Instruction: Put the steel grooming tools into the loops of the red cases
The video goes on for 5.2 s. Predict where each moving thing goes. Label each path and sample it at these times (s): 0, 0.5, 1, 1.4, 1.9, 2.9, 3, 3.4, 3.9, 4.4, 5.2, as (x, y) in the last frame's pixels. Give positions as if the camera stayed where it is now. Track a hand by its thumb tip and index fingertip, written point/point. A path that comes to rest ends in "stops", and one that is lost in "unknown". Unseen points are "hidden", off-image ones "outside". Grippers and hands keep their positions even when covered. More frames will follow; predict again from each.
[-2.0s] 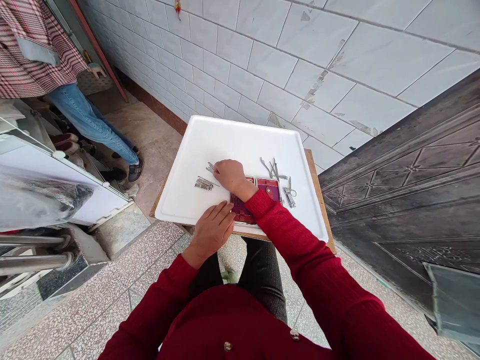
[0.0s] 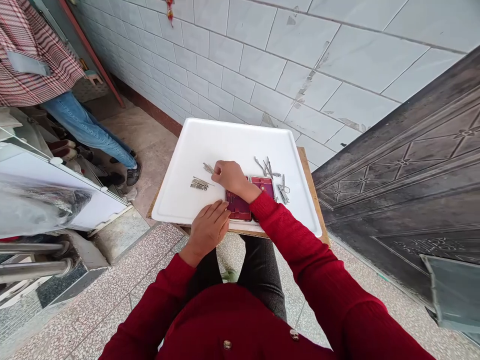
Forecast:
slim steel manicure tool: (213, 173) (240, 175) (238, 178) (235, 180) (238, 182) (235, 182) (235, 183) (234, 183) (234, 184) (233, 186) hidden
left hand: (225, 219)/(233, 213) (226, 218)/(234, 212) (227, 217)/(233, 212) (235, 199)/(231, 197) (237, 197)/(236, 197) (235, 216)/(238, 212) (235, 216)/(238, 211) (234, 215)/(238, 211) (233, 214)/(237, 211) (231, 217)/(236, 212) (225, 217)/(231, 211)
right hand: (216, 175)/(215, 177) (236, 180)/(235, 172) (236, 178)/(237, 169) (232, 183)/(232, 172) (233, 181)/(236, 172) (236, 176)/(234, 172) (237, 175)/(234, 174) (235, 177)/(234, 175) (238, 178)/(235, 184) (236, 178)/(232, 181) (219, 174)/(216, 178)

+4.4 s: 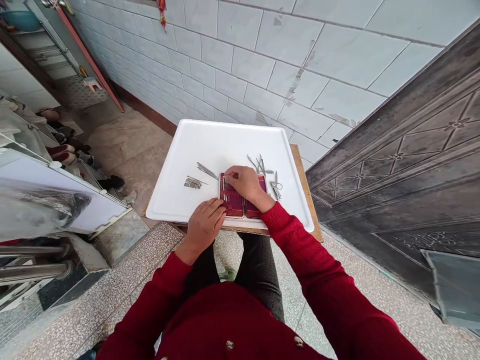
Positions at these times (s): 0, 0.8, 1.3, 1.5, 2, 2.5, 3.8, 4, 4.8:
right hand: (228, 176)/(224, 179) (211, 173)/(209, 177) (211, 173)/(208, 177) (217, 172)/(213, 176) (216, 171)/(214, 175) (216, 171)/(215, 175) (217, 170)/(215, 173) (217, 169)/(214, 173) (207, 178)/(207, 182)

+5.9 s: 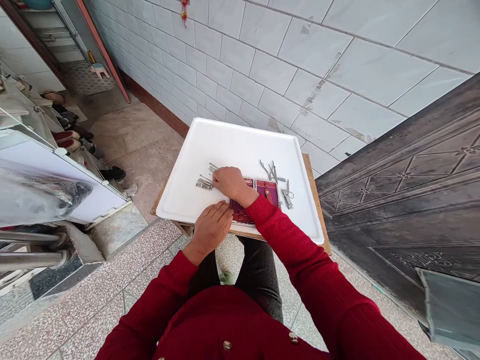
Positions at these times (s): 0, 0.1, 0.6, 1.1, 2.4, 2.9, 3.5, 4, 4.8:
thin steel needle tool: (209, 180) (208, 180) (224, 169) (240, 177) (239, 186) hidden hidden hidden hidden
narrow steel manicure pick: (217, 175) (217, 175) (217, 175) (217, 175) (217, 175) (216, 176) (224, 174) (246, 179) (241, 188)
right hand: (216, 179)/(216, 181) (216, 180)/(216, 180) (229, 176)/(226, 177) (242, 184)/(237, 168) (245, 182)/(238, 182) (225, 177)/(222, 179) (229, 173)/(227, 175) (249, 186)/(243, 171) (246, 184)/(240, 184)

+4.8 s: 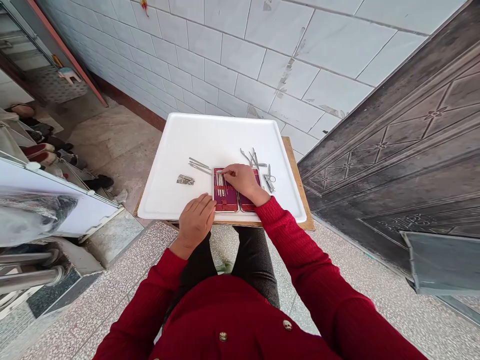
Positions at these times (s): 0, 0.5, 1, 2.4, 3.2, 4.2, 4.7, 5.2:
steel cuticle stick: (199, 162) (199, 162) (199, 162) (198, 162) (225, 168) (227, 176) stops
right hand: (227, 175)/(221, 176) (229, 172)/(226, 174) (230, 172)/(226, 174) (201, 164)/(199, 161) (224, 174)/(221, 159) (229, 168)/(226, 168) (230, 172)/(226, 175) (223, 168)/(220, 173)

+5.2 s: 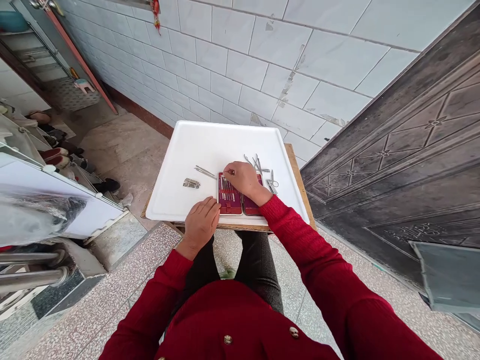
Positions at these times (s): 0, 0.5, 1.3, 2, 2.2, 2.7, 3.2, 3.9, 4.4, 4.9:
flat steel cuticle pusher: (206, 171) (203, 171) (219, 165) (238, 168) (239, 169) (241, 176) (239, 174) (235, 179) (234, 180) (234, 182)
right hand: (227, 173)/(224, 177) (210, 174)/(209, 173) (222, 171)/(223, 172) (231, 174)/(237, 172) (232, 171)/(238, 174) (235, 166)/(235, 173) (233, 170)/(235, 172) (232, 173)/(231, 167) (241, 172)/(230, 170) (238, 176)/(228, 176)

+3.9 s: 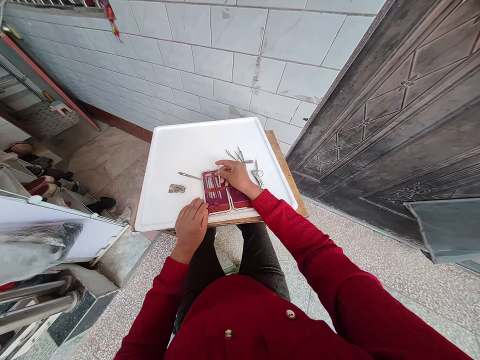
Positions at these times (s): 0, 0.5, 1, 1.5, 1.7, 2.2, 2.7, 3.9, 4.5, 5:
flat steel cuticle pusher: (219, 177) (219, 179) (219, 181) (217, 188) hidden hidden hidden hidden hidden hidden
pointed steel nail file: (190, 176) (190, 176) (190, 176) (190, 176) (190, 176) (189, 178) (187, 179) (203, 185) (217, 190) (221, 197)
left hand: (204, 212)/(210, 204) (205, 212)/(210, 204) (204, 212)/(210, 204) (205, 212)/(209, 206) (205, 213)/(209, 206) (205, 213)/(208, 206) (204, 213)/(208, 206) (204, 190)/(206, 190) (216, 190)/(218, 200) (220, 197)/(217, 211)
right hand: (214, 172)/(213, 166) (224, 169)/(213, 169) (222, 174)/(213, 175) (210, 175)/(209, 178) (199, 177)/(201, 179) (197, 176)/(194, 175) (191, 180)/(190, 178) (210, 189)/(212, 190) (217, 194)/(219, 198) (215, 190)/(219, 190)

